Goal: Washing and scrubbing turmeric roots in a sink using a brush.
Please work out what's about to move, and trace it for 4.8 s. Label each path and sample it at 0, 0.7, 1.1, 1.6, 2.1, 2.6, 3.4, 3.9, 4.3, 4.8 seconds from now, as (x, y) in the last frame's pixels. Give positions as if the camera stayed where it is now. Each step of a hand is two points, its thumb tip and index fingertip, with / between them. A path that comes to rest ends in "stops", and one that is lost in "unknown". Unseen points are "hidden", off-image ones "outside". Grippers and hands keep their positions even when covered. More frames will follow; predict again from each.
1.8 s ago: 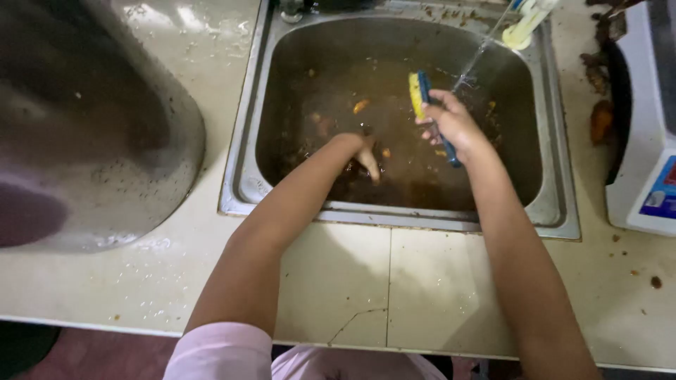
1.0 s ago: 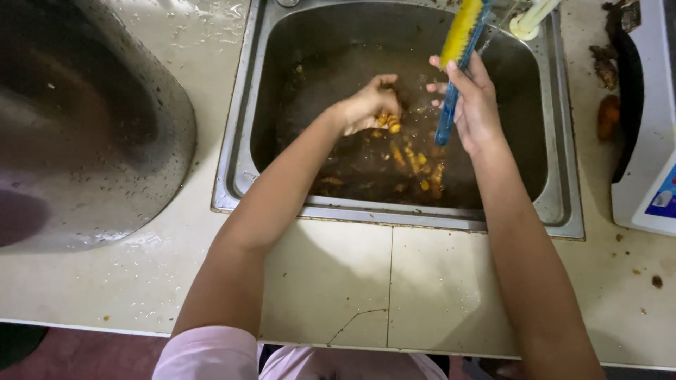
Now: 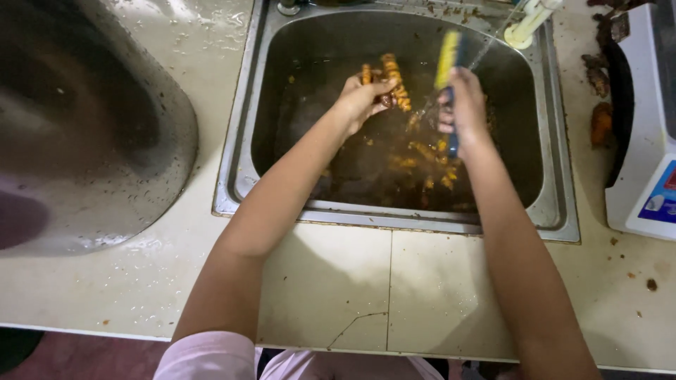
blue scrub brush with yellow bristles: (452, 90) (475, 68) (407, 103) (432, 125) (521, 5) (515, 4) (421, 146) (413, 112) (399, 143) (418, 135)
long ridged orange turmeric root: (396, 82) (392, 103) (391, 88) (380, 72) (384, 143) (382, 144) (357, 141) (393, 95) (381, 75) (370, 67)
left hand: (396, 83)/(389, 77) (402, 102)/(399, 99) (394, 67)/(401, 100) (387, 55)/(389, 78) (380, 158)/(370, 140) (378, 156)/(368, 143) (370, 131)/(353, 138) (388, 74)/(403, 99) (378, 71)/(382, 78) (367, 37)/(372, 54)
right hand: (451, 72)/(448, 69) (467, 62)/(483, 46) (401, 106)/(415, 64) (413, 126)/(429, 111) outside outside (413, 156)/(421, 132) (412, 102)/(414, 71) (396, 138)/(393, 110) (404, 148)/(403, 101)

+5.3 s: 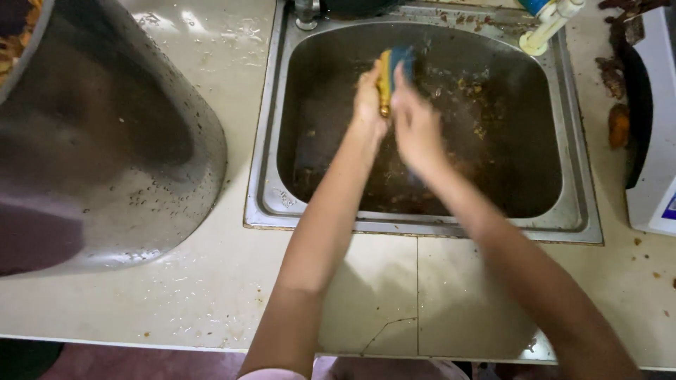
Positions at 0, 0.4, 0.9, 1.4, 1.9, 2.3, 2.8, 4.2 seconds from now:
blue scrub brush with yellow bristles: (401, 100) (410, 138) (415, 105) (420, 74) (411, 140) (435, 154) (413, 118) (453, 121)
long ridged orange turmeric root: (383, 89) (397, 77) (394, 83) (397, 92) (397, 86) (384, 92) (385, 85) (360, 91)
left hand: (378, 63)/(381, 73) (391, 66)/(398, 83) (393, 59)/(401, 64) (398, 67)/(408, 62) (398, 73)/(405, 65) (390, 64)/(393, 70) (385, 71)/(394, 66) (357, 76)/(365, 81)
right hand: (398, 104)/(400, 64) (401, 133)/(398, 96) (414, 151)/(404, 127) (417, 78)/(422, 44) (408, 150)/(397, 113) (444, 185)/(421, 140) (417, 130)/(409, 99) (431, 117)/(451, 126)

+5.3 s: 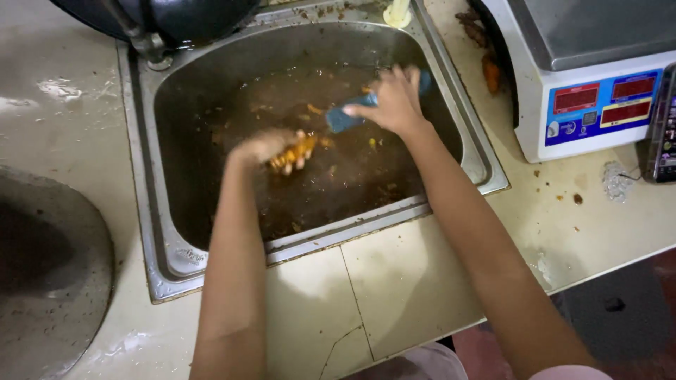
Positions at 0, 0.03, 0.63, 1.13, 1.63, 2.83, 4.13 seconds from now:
blue scrub brush with yellow bristles: (372, 103) (375, 110) (371, 92) (312, 145) (343, 143) (353, 83) (364, 126)
long ridged orange turmeric root: (294, 152) (299, 155) (283, 125) (275, 145) (269, 161) (275, 95) (305, 110)
left hand: (305, 134)/(308, 150) (309, 148)/(305, 155) (294, 127)/(293, 139) (301, 158)/(305, 151) (281, 151)/(271, 158) (282, 99)/(278, 89) (310, 123)/(306, 111)
right hand: (348, 111)/(372, 100) (352, 126)/(376, 112) (374, 106)/(370, 79) (318, 161)/(317, 134) (348, 158)/(353, 137) (340, 96)/(337, 52) (359, 146)/(354, 130)

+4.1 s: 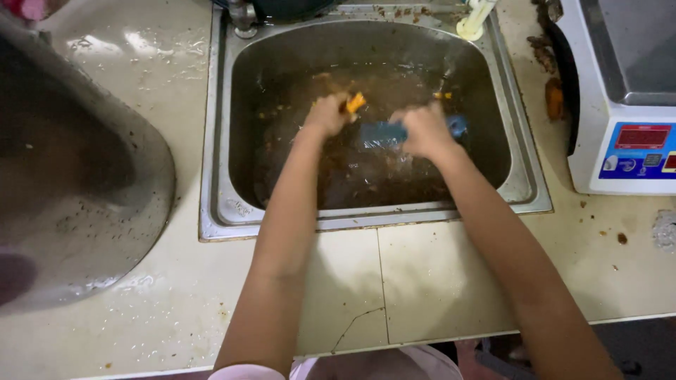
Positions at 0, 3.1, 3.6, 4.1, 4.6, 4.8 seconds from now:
blue scrub brush with yellow bristles: (410, 130) (551, 78) stops
long ridged orange turmeric root: (353, 104) (368, 146) (373, 139) (350, 134) (346, 136) (350, 132)
left hand: (355, 118)/(353, 106) (357, 153)/(352, 151) (359, 150)/(356, 147) (344, 142)/(335, 142) (343, 146)/(338, 142) (348, 148)/(337, 147)

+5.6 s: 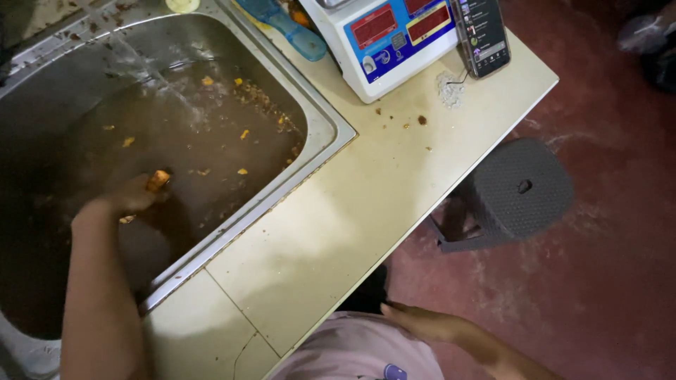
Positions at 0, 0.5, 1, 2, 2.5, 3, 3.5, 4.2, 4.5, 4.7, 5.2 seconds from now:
long ridged orange turmeric root: (156, 182) (164, 184) (155, 184) (163, 182) (166, 181) (168, 180) (172, 178) (177, 180) stops
left hand: (168, 197)/(164, 194) (171, 200)/(175, 194) (166, 199)/(165, 193) (171, 194)/(171, 188) (175, 194)/(172, 187) (174, 196)/(171, 189) (178, 196)/(181, 188) (184, 193)/(180, 190) (184, 193)/(182, 189) (186, 190)/(182, 186) (179, 194)/(185, 187)
right hand: (382, 305)/(373, 300) (466, 262)/(478, 263) (527, 82)/(522, 60) (523, 32)/(536, 28) (570, 49)/(560, 58) (538, 50)/(514, 45) (524, 40)/(514, 40) (522, 51)/(496, 35) (510, 40)/(481, 29) (509, 29)/(477, 16) (517, 54)/(489, 35)

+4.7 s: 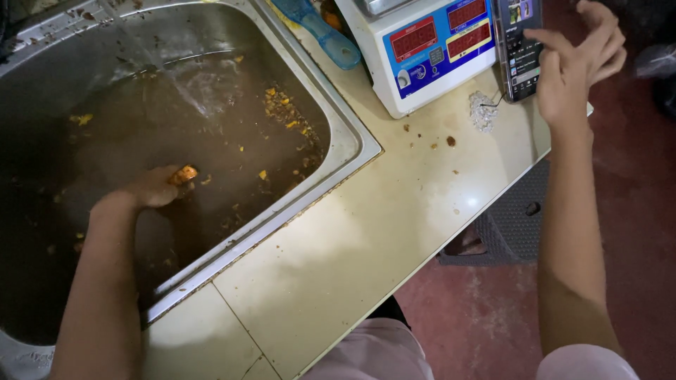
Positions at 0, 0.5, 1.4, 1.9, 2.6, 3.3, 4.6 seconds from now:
right hand: (555, 57)/(520, 38) (559, 83)/(531, 60) (568, 59)/(539, 35) (569, 57)/(546, 43) (562, 48)/(531, 30) (568, 53)/(542, 23) (565, 31)/(534, 6)

